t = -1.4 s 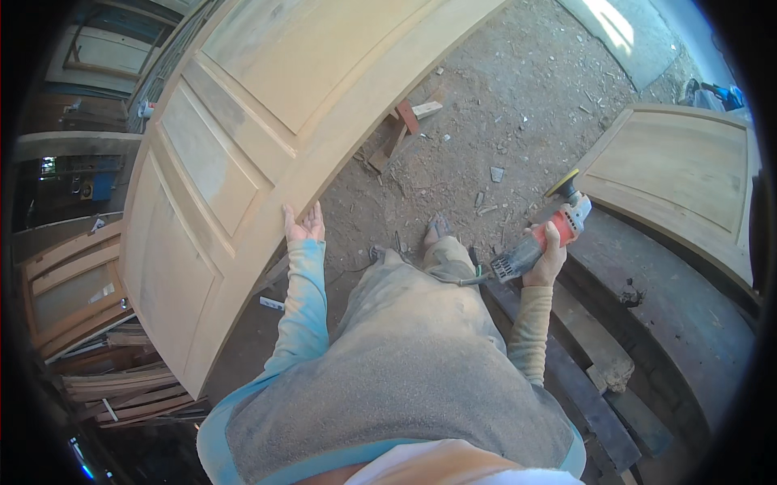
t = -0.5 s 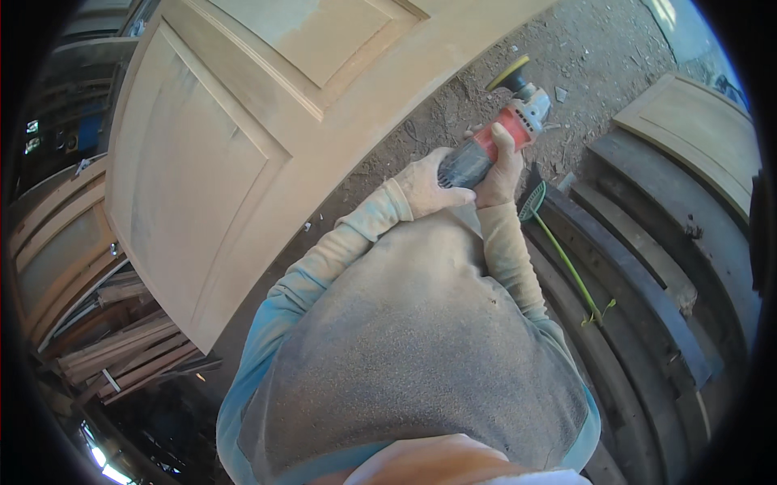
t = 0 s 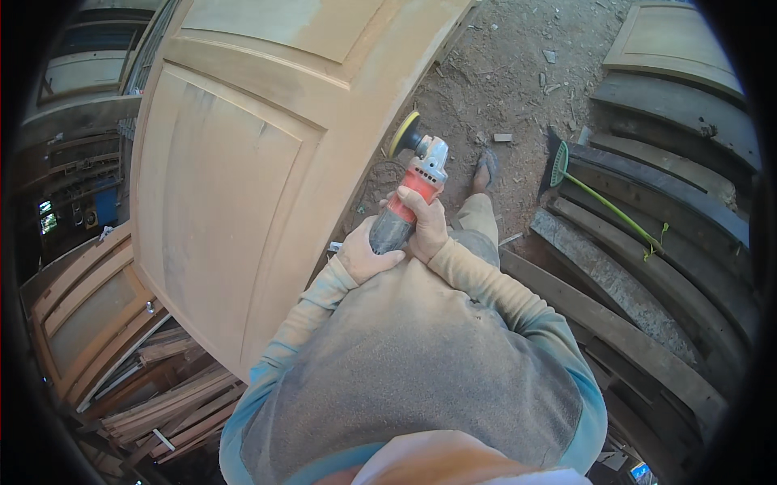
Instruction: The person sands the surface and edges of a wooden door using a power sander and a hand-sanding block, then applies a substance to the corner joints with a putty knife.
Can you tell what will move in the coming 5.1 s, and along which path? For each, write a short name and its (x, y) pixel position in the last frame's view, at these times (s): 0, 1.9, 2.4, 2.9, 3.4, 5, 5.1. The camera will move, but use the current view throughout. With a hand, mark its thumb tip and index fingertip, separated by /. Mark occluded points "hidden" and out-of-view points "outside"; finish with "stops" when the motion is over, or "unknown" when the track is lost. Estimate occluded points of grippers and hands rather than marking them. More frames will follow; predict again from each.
red and grey power sander with yellow disc: (412, 194) (412, 169) (490, 48) (467, 85) (504, 25) outside (523, 2)
left hand: (398, 253)/(388, 220) (401, 229)/(383, 201) (481, 95)/(455, 78) (457, 143)/(439, 126) (503, 67)/(478, 57) (534, 27)/(504, 18) (528, 40)/(498, 31)
right hand: (405, 189)/(401, 186) (404, 165)/(403, 163) (485, 36)/(477, 44) (459, 79)/(455, 83) (501, 13)/(495, 21) outside outside/(511, 6)

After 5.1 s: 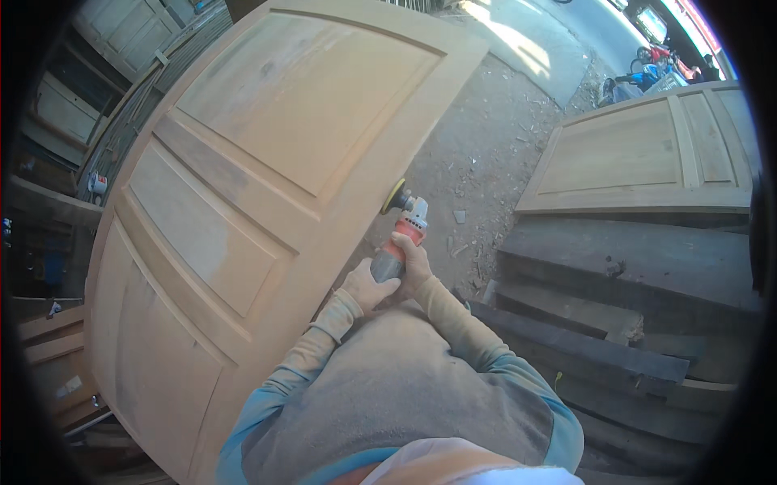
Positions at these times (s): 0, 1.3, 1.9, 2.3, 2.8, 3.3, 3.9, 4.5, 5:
red and grey power sander with yellow disc: (402, 236) (476, 170) (313, 326) (301, 347) (300, 329) (313, 286) (405, 236) (381, 221) (364, 235)
left hand: (396, 288)/(375, 270) (472, 229)/(446, 197) (373, 353)/(327, 349) (363, 357)/(328, 363) (359, 340)/(320, 350) (364, 324)/(325, 307) (400, 282)/(385, 258) (379, 261)/(366, 251) (358, 276)/(341, 259)
right hand: (394, 236)/(392, 236) (477, 161)/(453, 170) (306, 332)/(303, 330) (293, 354)/(300, 353) (290, 334)/(298, 340) (305, 293)/(307, 296) (402, 234)/(400, 233) (377, 218)/(374, 220) (360, 230)/(357, 233)

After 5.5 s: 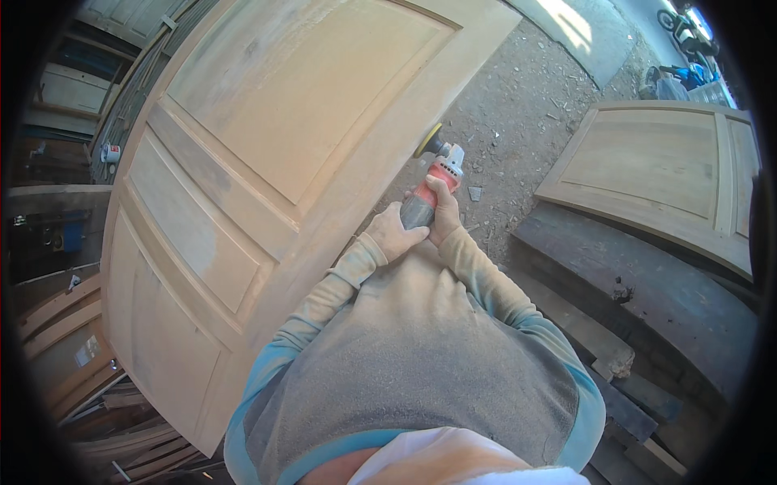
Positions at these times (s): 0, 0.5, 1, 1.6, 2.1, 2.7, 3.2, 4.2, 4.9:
red and grey power sander with yellow disc: (432, 186) (452, 159) (461, 154) (528, 56) (527, 61) (504, 94) (436, 188) (411, 216) (428, 191)
left hand: (423, 233)/(400, 212) (446, 206)/(421, 187) (453, 197)/(427, 177) (533, 83)/(506, 77) (532, 89)/(504, 78) (506, 126)/(478, 111) (427, 231)/(404, 204) (405, 259)/(384, 234) (418, 239)/(397, 219)
right hand: (429, 180)/(425, 182) (450, 155)/(443, 159) (457, 145)/(452, 150) (528, 49)/(517, 59) (525, 56)/(516, 63) (504, 85)/(495, 93) (433, 178)/(427, 179) (408, 209)/(404, 209) (425, 184)/(422, 183)

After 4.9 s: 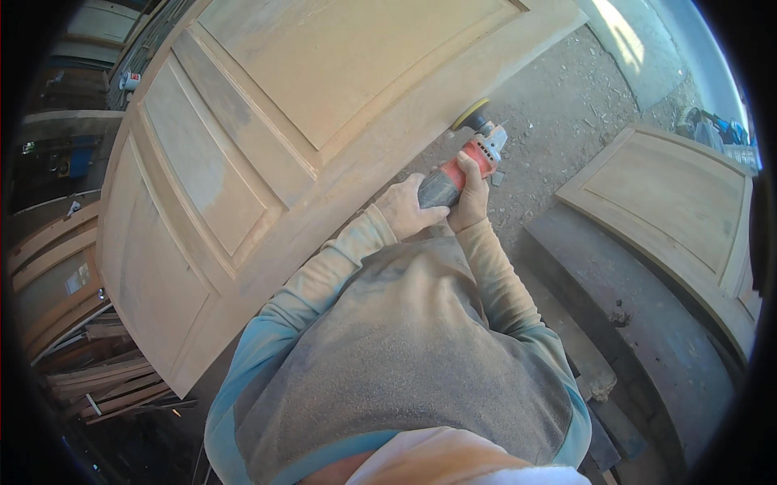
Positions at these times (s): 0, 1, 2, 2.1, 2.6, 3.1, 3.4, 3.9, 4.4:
red and grey power sander with yellow disc: (463, 165) (409, 231) (333, 244) (347, 232) (510, 113) (328, 241) (290, 220) (261, 186) (220, 146)
left hand: (443, 213)/(424, 187) (399, 293)/(403, 250) (394, 302)/(398, 269) (403, 297)/(411, 263) (301, 279)/(294, 260) (213, 299)/(205, 299) (212, 301)/(207, 302) (212, 307)/(211, 307) (212, 309)/(211, 311)
right hand: (461, 158)/(457, 155) (448, 221)/(416, 201) (325, 271)/(342, 238) (338, 259)/(361, 228) (489, 115)/(507, 105) (326, 268)/(340, 227) (293, 245)/(298, 204) (267, 207)/(258, 171) (224, 163)/(223, 145)

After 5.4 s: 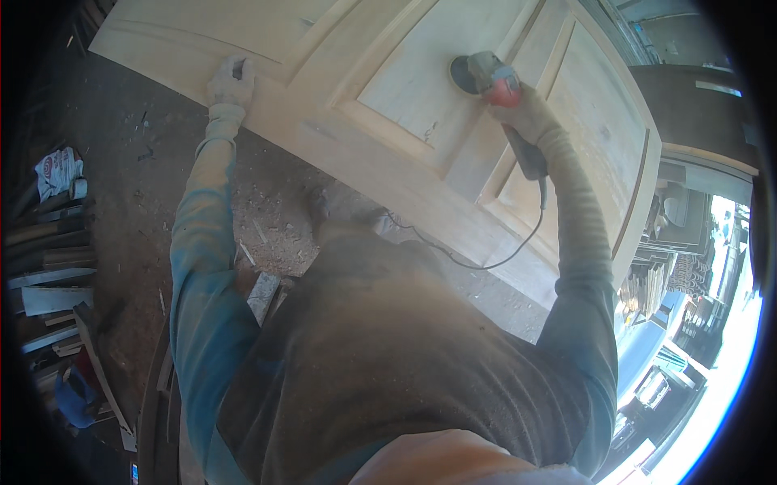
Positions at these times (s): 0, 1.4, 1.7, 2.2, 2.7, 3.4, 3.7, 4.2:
red and grey power sander with yellow disc: (505, 95) (489, 56) (472, 110) (481, 234) (501, 302) (554, 315) (515, 249) (591, 281)
left hand: (248, 60)/(242, 58) (244, 66)/(239, 63) (242, 69)/(237, 65) (378, 116)/(384, 76) (454, 87)/(457, 50) (326, 183)/(340, 127) (335, 176)/(347, 121) (332, 179)/(348, 121)
right hand: (494, 111)/(492, 96) (471, 65)/(478, 58) (460, 122)/(477, 105) (462, 236)/(488, 232) (485, 297)/(497, 304) (552, 307)/(554, 310) (502, 253)/(520, 252) (581, 266)/(576, 265)

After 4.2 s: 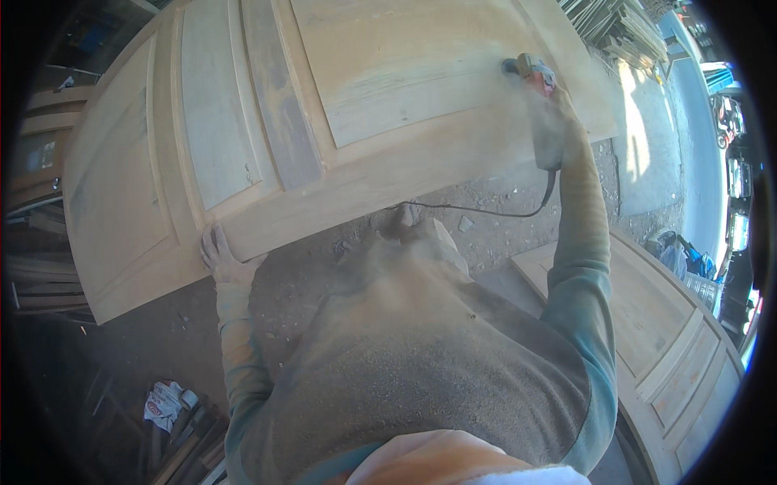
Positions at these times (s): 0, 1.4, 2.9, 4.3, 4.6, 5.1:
red and grey power sander with yellow disc: (544, 92) (511, 25) (208, 258) (190, 387) (174, 390) (147, 374)
left hand: (260, 251)/(218, 218) (268, 254)/(224, 221) (258, 318)/(236, 283) (195, 386)/(199, 378) (178, 390)/(182, 384) (150, 377)/(155, 372)
right hand: (512, 92)/(516, 95) (486, 21)/(494, 22) (196, 255)/(202, 242) (128, 317)/(115, 302) (110, 319)/(98, 302) (94, 307)/(89, 289)

